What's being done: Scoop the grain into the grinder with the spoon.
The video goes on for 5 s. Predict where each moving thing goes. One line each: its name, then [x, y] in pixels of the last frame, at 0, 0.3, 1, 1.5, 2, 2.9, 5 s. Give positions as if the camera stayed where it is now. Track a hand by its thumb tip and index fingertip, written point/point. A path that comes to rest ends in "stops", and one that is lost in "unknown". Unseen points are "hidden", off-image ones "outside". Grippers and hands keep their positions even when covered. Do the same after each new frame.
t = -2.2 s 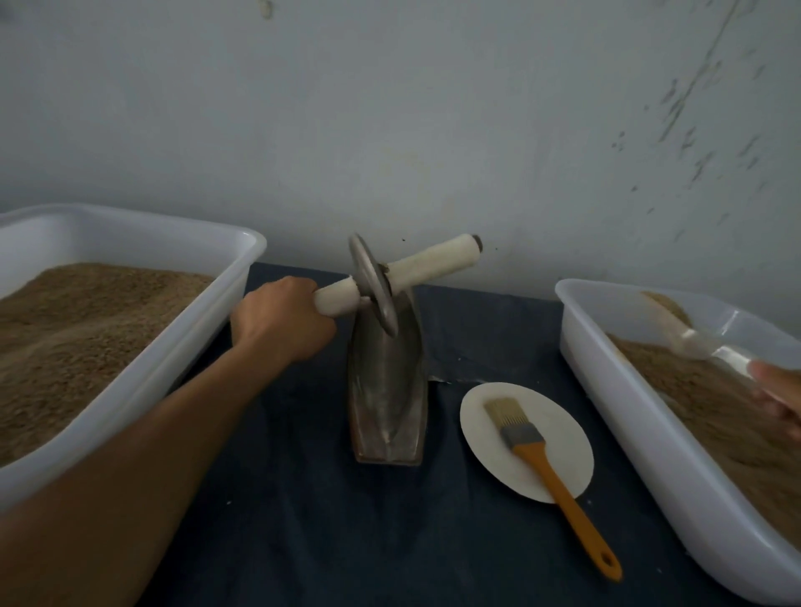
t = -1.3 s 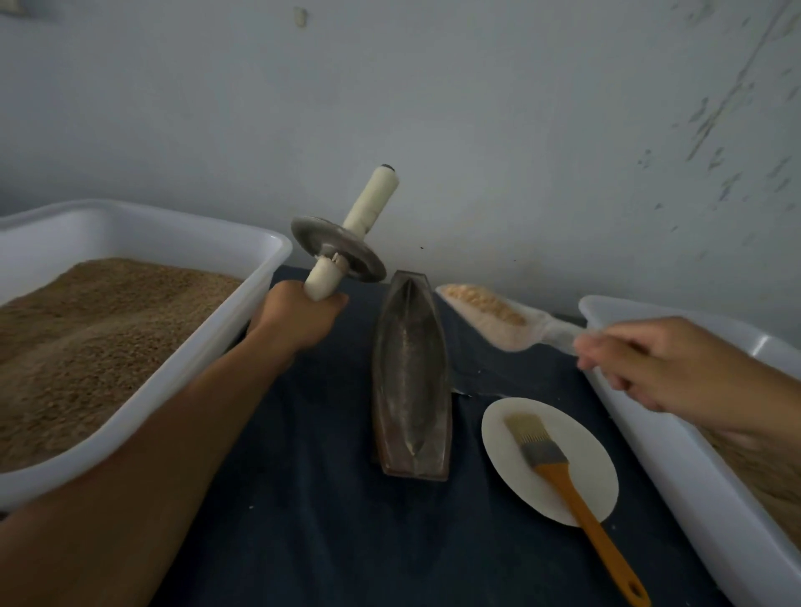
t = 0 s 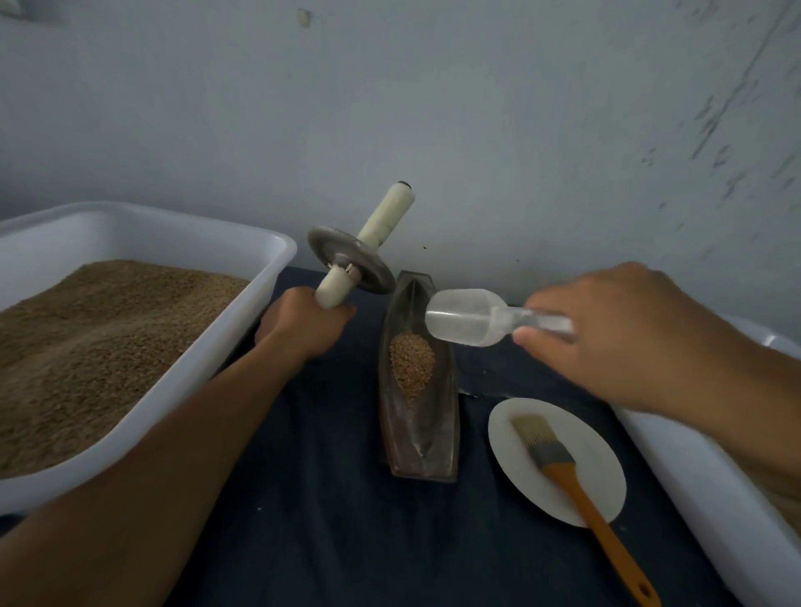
metal grinding wheel with white handles: [350, 260] hidden hidden hidden hidden [349, 264] [383, 281]
clear plastic scoop: [486, 319] hidden hidden hidden hidden [553, 332] hidden

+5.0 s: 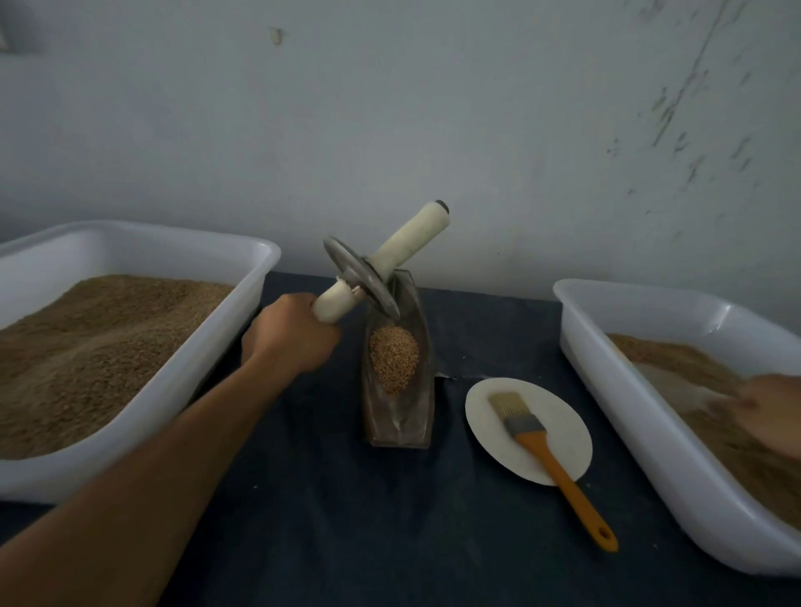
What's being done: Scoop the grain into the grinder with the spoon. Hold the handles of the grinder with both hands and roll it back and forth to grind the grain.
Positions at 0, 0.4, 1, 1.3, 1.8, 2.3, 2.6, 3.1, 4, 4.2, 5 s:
metal grinding wheel with white handles: [362, 278] [359, 292] [399, 316] [394, 314] [395, 312] [403, 305] [403, 315] [404, 341] [403, 308] [402, 309] [404, 346]
white plate: [528, 431] [528, 431] [528, 431] [521, 433] [532, 398] [518, 386] stops
brush with orange handle: [547, 458] [547, 458] [547, 458] [525, 431] [534, 397] [538, 397] stops
left hand: [330, 327]/[323, 314] [316, 338]/[310, 323] [346, 342]/[341, 329] [339, 340]/[336, 329] [338, 338]/[336, 326] [347, 313]/[347, 308] [348, 317]/[348, 310] [345, 355]/[343, 338] [354, 309]/[356, 295] [353, 315]/[353, 301] [352, 356]/[348, 333]

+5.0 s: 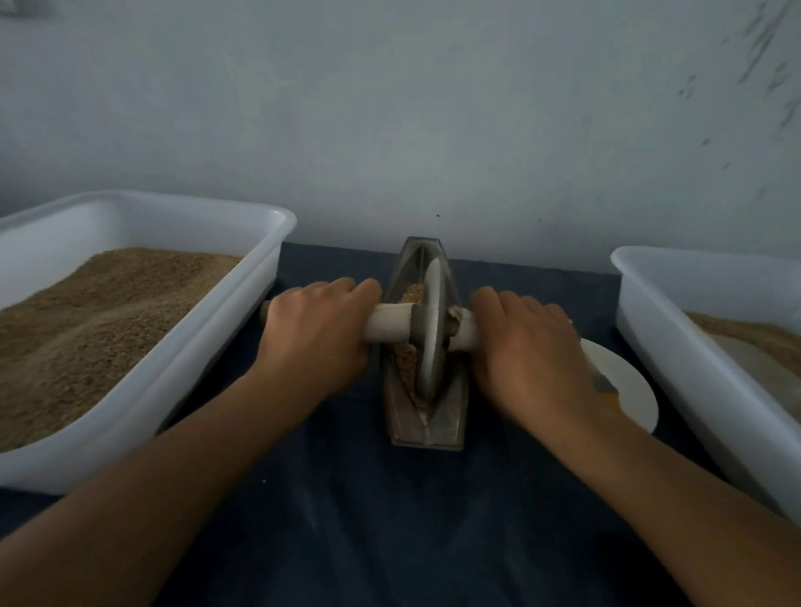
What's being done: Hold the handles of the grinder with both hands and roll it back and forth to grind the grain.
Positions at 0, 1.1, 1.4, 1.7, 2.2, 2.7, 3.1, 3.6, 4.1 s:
metal grinding wheel with white handles: [432, 325] [429, 293] [430, 319] [434, 328] [427, 285] [429, 298] [427, 326] [433, 299] [429, 283]
left hand: [372, 335]/[367, 310] [375, 301]/[370, 281] [373, 330]/[365, 304] [371, 337]/[365, 312] [372, 294]/[375, 277] [372, 312]/[369, 290] [371, 339]/[365, 319] [369, 304]/[373, 280] [374, 287]/[376, 271]
right hand: [476, 339]/[484, 322] [465, 303]/[470, 284] [481, 330]/[482, 317] [482, 345]/[491, 330] [460, 294]/[464, 276] [466, 313]/[470, 294] [479, 334]/[480, 319] [468, 319]/[471, 298] [460, 297]/[456, 283]

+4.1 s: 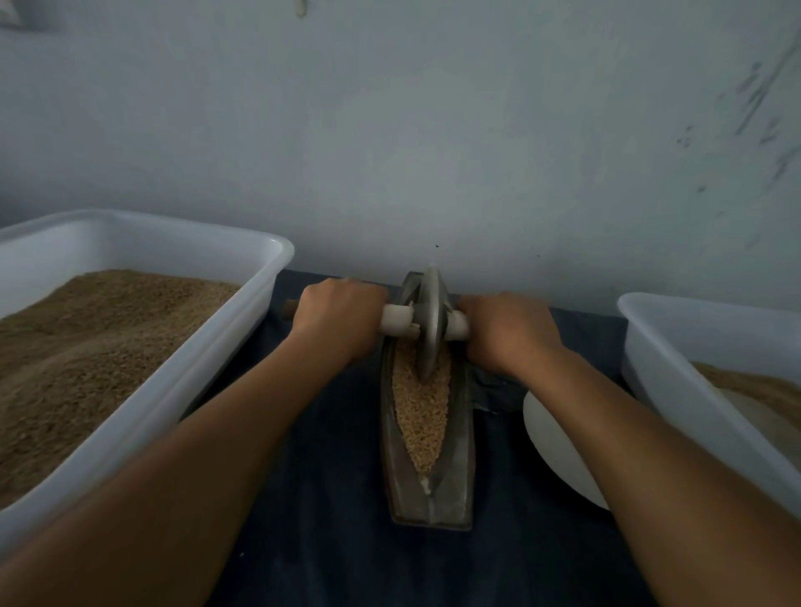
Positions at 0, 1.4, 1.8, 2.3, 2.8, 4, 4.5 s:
metal grinding wheel with white handles: [431, 323] [434, 320] [432, 330] [436, 379] [434, 336] [439, 379] [432, 318]
left hand: [372, 325]/[376, 307] [374, 315]/[378, 287] [375, 335]/[375, 314] [373, 389]/[371, 364] [376, 339]/[381, 306] [375, 386]/[370, 358] [375, 326]/[379, 306]
right hand: [462, 338]/[458, 323] [468, 340]/[469, 324] [467, 345]/[470, 326] [486, 410]/[490, 379] [474, 352]/[482, 337] [486, 403]/[499, 387] [465, 332]/[469, 318]

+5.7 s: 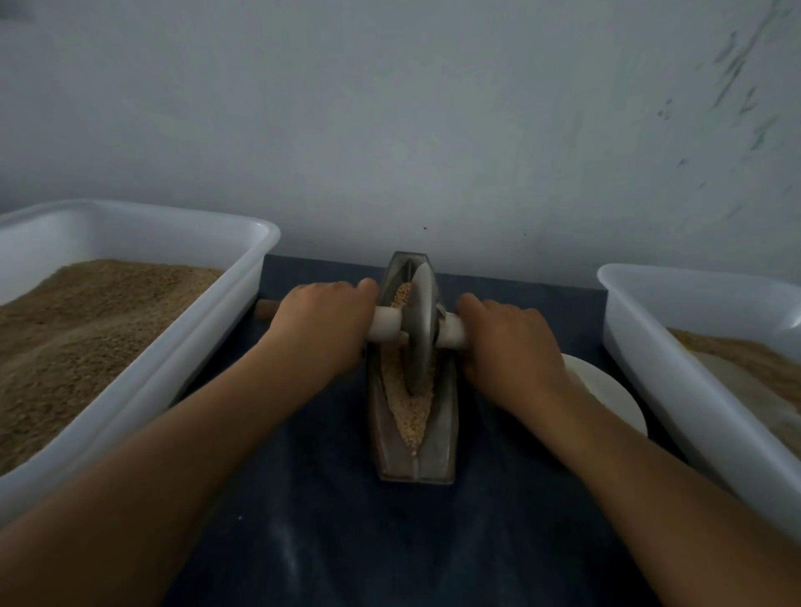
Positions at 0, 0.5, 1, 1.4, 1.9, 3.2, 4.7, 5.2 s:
metal grinding wheel with white handles: [421, 328] [421, 291] [418, 341] [422, 343] [418, 293] [421, 301] [417, 310] [422, 304]
left hand: [362, 343]/[362, 307] [356, 311]/[362, 272] [354, 381]/[358, 330] [361, 370]/[362, 329] [363, 306]/[363, 284] [362, 311]/[365, 290] [351, 318]/[347, 294] [348, 319]/[346, 291]
right hand: [458, 347]/[467, 327] [452, 311]/[449, 289] [463, 359]/[468, 341] [472, 364]/[477, 346] [450, 305]/[448, 288] [453, 315]/[456, 299] [458, 321]/[462, 295] [454, 322]/[461, 299]

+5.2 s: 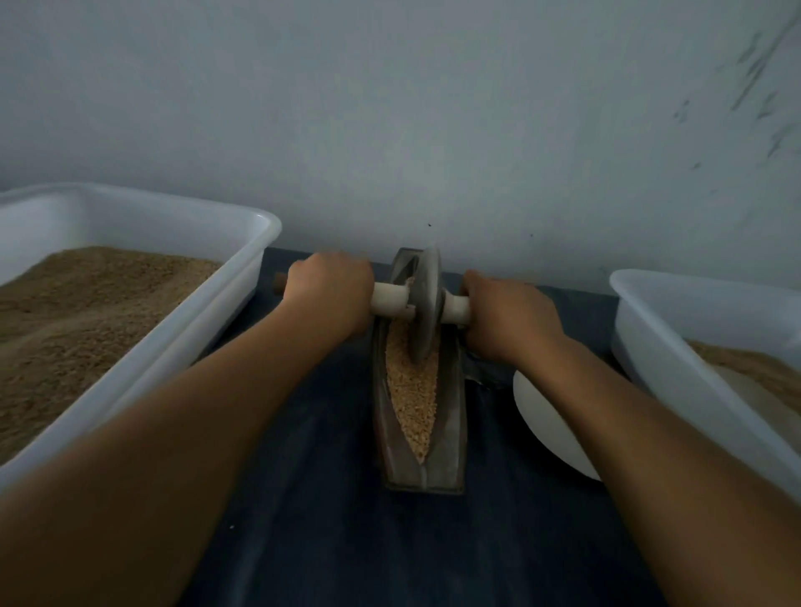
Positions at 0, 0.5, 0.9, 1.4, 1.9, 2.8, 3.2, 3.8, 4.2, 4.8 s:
metal grinding wheel with white handles: [427, 304] [431, 357] [426, 326] [424, 299] [437, 357] [426, 292] [421, 327] [430, 339] [428, 294] [425, 321]
left hand: [350, 317]/[348, 288] [356, 364]/[348, 337] [355, 332]/[353, 311] [348, 313]/[346, 285] [355, 369]/[351, 333] [352, 301]/[354, 278] [344, 348]/[341, 317] [357, 351]/[350, 316] [358, 299]/[357, 276] [358, 336]/[351, 309]
right hand: [459, 324]/[468, 300] [477, 385]/[491, 363] [465, 344]/[473, 322] [455, 319]/[452, 300] [473, 392]/[486, 369] [454, 321]/[461, 310] [465, 349]/[467, 330] [470, 360]/[476, 337] [455, 320]/[455, 302] [461, 346]/[467, 321]

